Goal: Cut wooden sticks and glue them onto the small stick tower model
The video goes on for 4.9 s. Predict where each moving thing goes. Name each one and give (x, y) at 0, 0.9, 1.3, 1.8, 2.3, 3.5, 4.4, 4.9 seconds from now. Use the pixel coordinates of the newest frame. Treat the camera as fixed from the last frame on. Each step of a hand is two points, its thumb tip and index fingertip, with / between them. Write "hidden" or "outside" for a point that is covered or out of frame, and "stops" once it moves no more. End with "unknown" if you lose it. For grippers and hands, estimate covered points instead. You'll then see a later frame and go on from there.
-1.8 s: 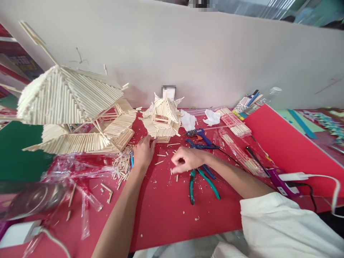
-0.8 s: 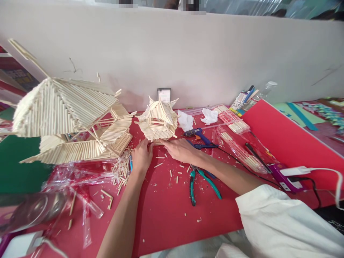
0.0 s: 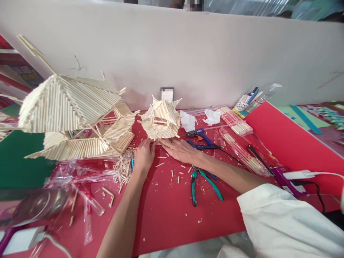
right hand: (169, 147)/(159, 144) (171, 147)/(158, 144) (171, 147)/(159, 144) (171, 146)/(159, 145) (171, 147)/(161, 140) (165, 146)/(167, 147) (165, 145)/(164, 142) (167, 149)/(167, 150)

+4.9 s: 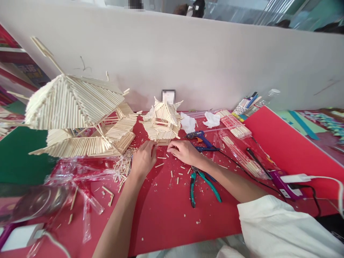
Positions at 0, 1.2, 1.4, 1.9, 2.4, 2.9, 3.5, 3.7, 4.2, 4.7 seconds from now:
left hand: (154, 147)/(157, 145) (166, 195)/(163, 193) (166, 203)/(165, 202) (162, 149)/(158, 154) (174, 174)/(170, 175) (163, 157)/(165, 153) (165, 168)/(170, 159) (170, 192)/(181, 188) (171, 176)/(178, 163) (169, 190)/(176, 186)
right hand: (167, 149)/(168, 151) (164, 160)/(163, 157) (163, 161)/(155, 154) (184, 205)/(180, 206) (171, 166)/(171, 168) (171, 194)/(168, 199) (179, 184)/(161, 184) (174, 166)/(161, 159) (180, 187)/(164, 188) (176, 175)/(156, 164)

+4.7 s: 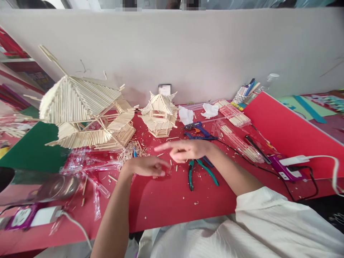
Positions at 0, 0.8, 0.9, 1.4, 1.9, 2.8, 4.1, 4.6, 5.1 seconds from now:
short cut wooden stick: (160, 155) (167, 178) (169, 182) (169, 190) stops
left hand: (166, 174)/(173, 171) (163, 175)/(172, 176) (167, 174)/(180, 171) (171, 157)/(175, 147) (156, 146)/(155, 151) (163, 156)/(161, 161) (164, 163)/(165, 168) (142, 145)/(142, 150) (145, 146)/(142, 153)
right hand: (172, 160)/(154, 152) (171, 153)/(155, 143) (170, 157)/(157, 152) (170, 161)/(154, 153) (174, 148)/(167, 149) (164, 153)/(161, 151) (165, 156)/(155, 154) (168, 146)/(159, 143) (166, 146)/(156, 139)

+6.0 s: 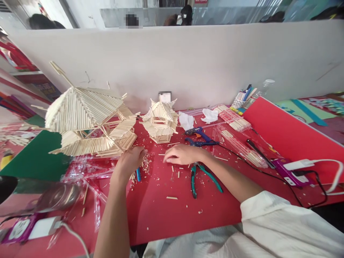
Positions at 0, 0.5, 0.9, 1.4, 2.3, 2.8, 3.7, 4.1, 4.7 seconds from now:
left hand: (145, 151)/(142, 158) (143, 159)/(142, 161) (144, 160)/(142, 163) (141, 158)/(145, 156) (141, 161)/(146, 161) (158, 170)/(166, 165) (148, 155)/(151, 157) (157, 160)/(158, 151) (157, 160)/(157, 154)
right hand: (167, 161)/(163, 165) (171, 150)/(163, 146) (163, 182)/(149, 185) (162, 167)/(156, 171) (164, 158)/(160, 157) (159, 164)/(162, 163) (159, 168)/(158, 166) (157, 162)/(157, 159) (160, 157)/(160, 160)

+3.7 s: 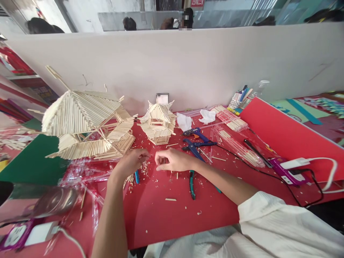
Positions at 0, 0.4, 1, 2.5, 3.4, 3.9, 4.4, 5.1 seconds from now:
left hand: (146, 158)/(149, 159) (155, 162)/(156, 153) (156, 162)/(155, 156) (144, 152)/(141, 156) (151, 155)/(151, 158) (152, 157)/(153, 159) (154, 156)/(155, 157) (155, 156)/(155, 158)
right hand: (157, 170)/(157, 168) (155, 164)/(156, 161) (158, 159)/(159, 161) (161, 162)/(163, 161) (163, 169)/(176, 168) (182, 155)/(185, 156) stops

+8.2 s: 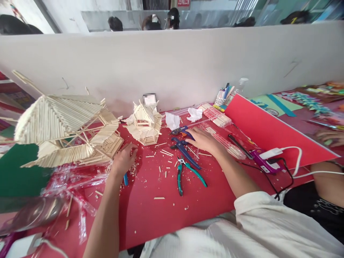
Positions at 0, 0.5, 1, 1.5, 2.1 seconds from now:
blue hot glue gun: (182, 130) (182, 130) (182, 130) (179, 133) (174, 133)
right hand: (187, 139)/(186, 131) (200, 148)/(199, 143) (182, 151)/(183, 141) (184, 141)/(180, 140) (172, 130)/(172, 137)

